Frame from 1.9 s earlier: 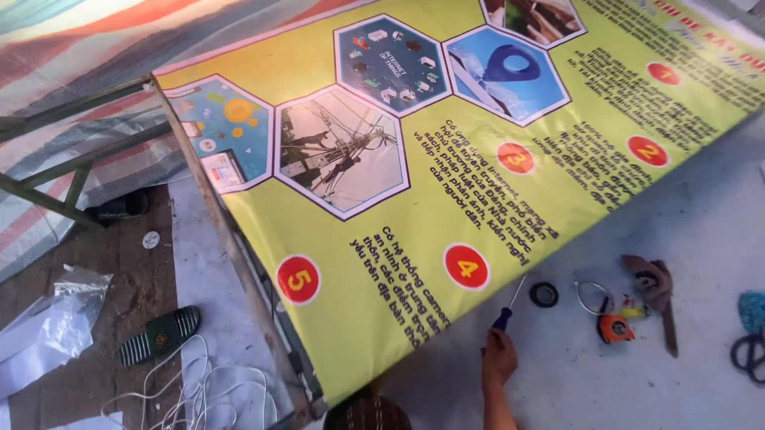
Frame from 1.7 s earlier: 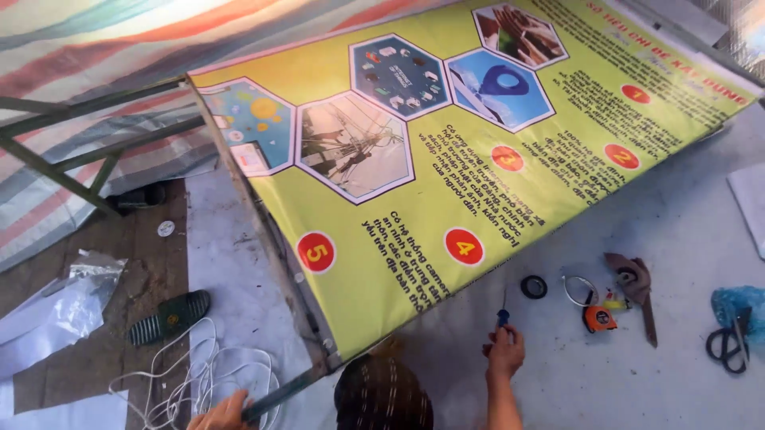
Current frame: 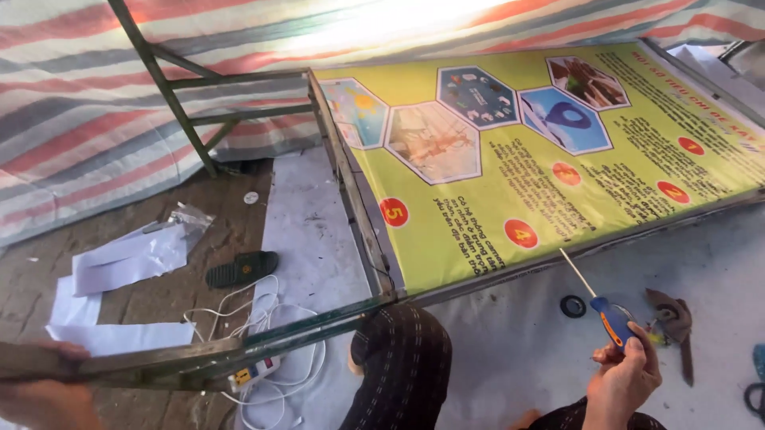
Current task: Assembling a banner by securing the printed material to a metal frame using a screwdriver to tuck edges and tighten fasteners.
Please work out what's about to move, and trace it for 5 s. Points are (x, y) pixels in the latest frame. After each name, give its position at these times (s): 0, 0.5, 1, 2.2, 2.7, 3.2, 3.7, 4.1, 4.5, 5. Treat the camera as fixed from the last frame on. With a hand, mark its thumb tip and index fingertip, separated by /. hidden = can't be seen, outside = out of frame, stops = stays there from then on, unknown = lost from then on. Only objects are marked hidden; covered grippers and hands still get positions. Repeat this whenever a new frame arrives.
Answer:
blue and orange screwdriver: (600, 306) (590, 330) (572, 314) (528, 344) (465, 345) (443, 343) (436, 344) (440, 344) stops
right hand: (632, 345)/(630, 329) (626, 364)/(618, 348) (625, 356)/(616, 335) (503, 361)/(498, 341) (462, 371)/(457, 357) (450, 367)/(448, 349) (445, 366)/(440, 348) (447, 366)/(443, 350) (450, 367)/(447, 350) (452, 366)/(450, 350)

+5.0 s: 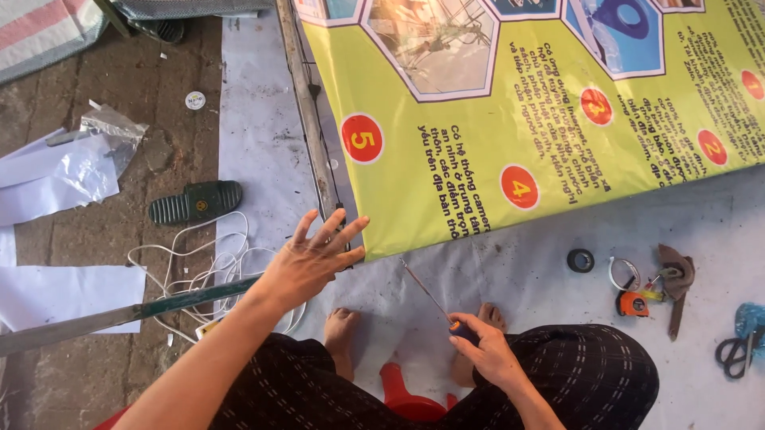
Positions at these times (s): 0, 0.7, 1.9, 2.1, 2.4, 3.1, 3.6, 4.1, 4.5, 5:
blue and orange screwdriver: (446, 314) (442, 318) (450, 309) (448, 309) (452, 309) (498, 308) (520, 329) (538, 326) (703, 352) (490, 321)
left hand: (322, 262)/(356, 247) (362, 280)/(375, 239) (363, 201)/(343, 176) (361, 173)/(346, 173) (350, 177)/(347, 175) (448, 236)/(456, 199) (453, 229)/(481, 213) (432, 287)/(454, 254) (399, 264)/(403, 228) (382, 259)/(383, 249)
right hand: (453, 342)/(451, 319) (450, 345)/(445, 321) (457, 338)/(452, 313) (455, 339)/(451, 315) (457, 338)/(453, 313) (494, 330)/(489, 310) (524, 322)/(513, 304) (539, 340)/(535, 312) (684, 370)/(684, 335) (495, 372)/(493, 314)

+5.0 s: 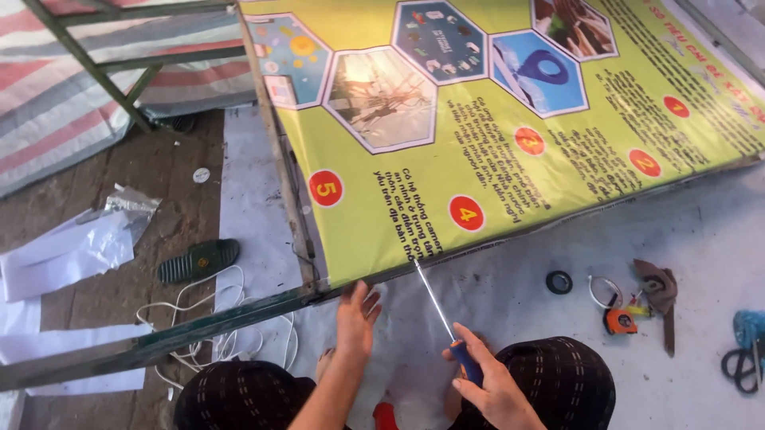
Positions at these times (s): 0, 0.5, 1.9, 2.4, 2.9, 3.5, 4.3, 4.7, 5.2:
blue and orange screwdriver: (452, 337) (558, 307) (658, 337) (650, 320) (603, 307) (445, 309) (443, 329) (433, 332) (437, 333)
small metal screw: hidden hidden hidden hidden hidden hidden (334, 296) (340, 300) (344, 309)
right hand: (459, 386)/(455, 331) (552, 325)/(575, 286) (648, 342)/(649, 337) (646, 326)/(644, 326) (585, 316)/(585, 314) (425, 352)/(430, 341) (464, 358)/(442, 327) (460, 358)/(436, 328) (468, 354)/(441, 330)

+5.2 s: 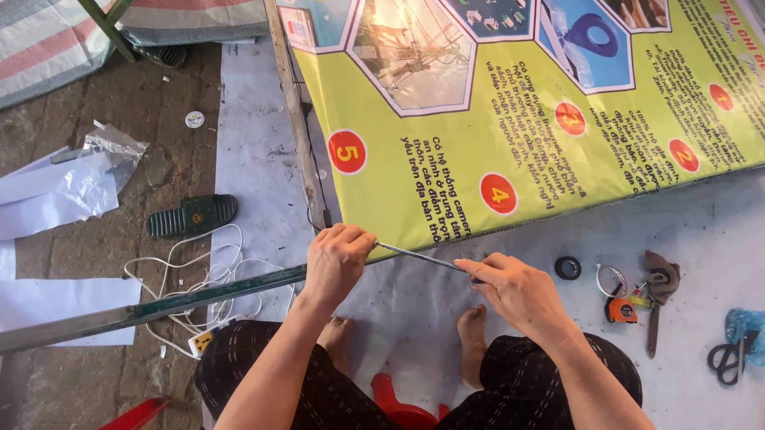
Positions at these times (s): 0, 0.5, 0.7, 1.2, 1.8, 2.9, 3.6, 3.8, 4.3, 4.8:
blue and orange screwdriver: (454, 266) (467, 245) (444, 235) (439, 202) (438, 213) (442, 209) (435, 211) (429, 217) (438, 203) (438, 207)
small metal screw: (375, 242) (388, 251) (391, 248) (390, 246) (389, 244) hidden hidden hidden hidden hidden
left hand: (372, 240)/(373, 243) (385, 252)/(384, 253) (389, 253)/(389, 250) (390, 253)/(391, 245) (391, 255)/(394, 244) (398, 248)/(402, 246) (393, 250)/(396, 246) stops
right hand: (479, 284)/(458, 264) (485, 230)/(472, 239) (468, 208)/(460, 226) (449, 207)/(428, 211) (437, 215)/(424, 190) (422, 217)/(436, 186) (419, 223)/(430, 191) (423, 230)/(420, 202) (422, 221)/(443, 185) (422, 225)/(431, 191)

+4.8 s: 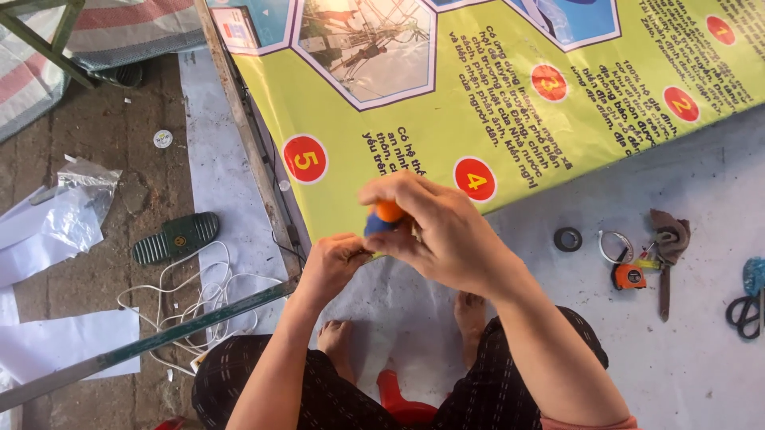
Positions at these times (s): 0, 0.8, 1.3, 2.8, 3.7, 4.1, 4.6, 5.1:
blue and orange screwdriver: (381, 221) (368, 233) (380, 227) (380, 227) (398, 256) (400, 241) (390, 232) (364, 248)
left hand: (367, 259)/(366, 252) (370, 254)/(369, 256) (382, 255)/(373, 251) (372, 261)/(376, 235) (415, 266)/(410, 256) (420, 248)/(412, 256) (409, 248)/(387, 263) (404, 244)/(395, 239)
right hand: (366, 242)/(369, 204) (365, 228)/(357, 201) (359, 234)/(367, 206) (363, 236)/(372, 197) (348, 280)/(345, 266) (380, 215)/(377, 218) (376, 210)/(360, 204) (331, 264)/(305, 243)

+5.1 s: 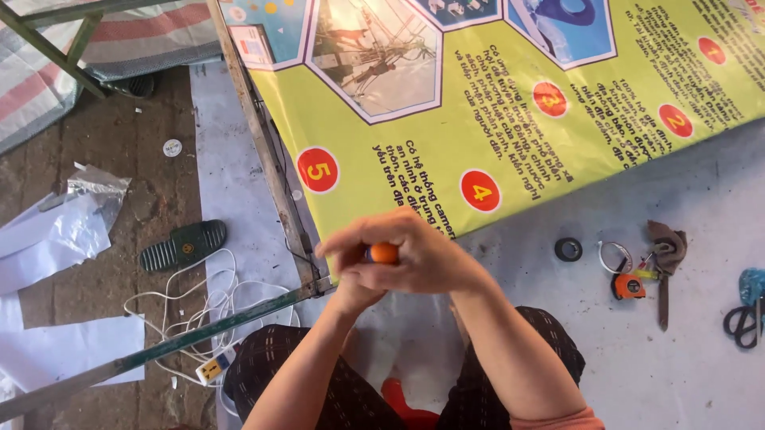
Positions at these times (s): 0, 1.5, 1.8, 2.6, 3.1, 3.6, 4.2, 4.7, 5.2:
blue and orange screwdriver: (379, 254) (382, 239) (385, 238) (391, 238) (394, 234) (400, 233) (402, 230) (389, 241) (395, 236)
left hand: (415, 252)/(406, 247) (381, 261)/(370, 262) (381, 262)/(375, 260) (371, 270)/(371, 257) (367, 269)/(373, 257) (367, 269)/(376, 255) (373, 267)/(381, 252) (371, 260)/(373, 259) (367, 258)/(374, 255)
right hand: (350, 268)/(326, 248) (378, 253)/(378, 212) (373, 249)/(366, 216) (378, 253)/(376, 218) (384, 250)/(389, 213) (392, 251)/(387, 214) (388, 240)/(397, 207) (382, 253)/(372, 222) (383, 251)/(388, 212)

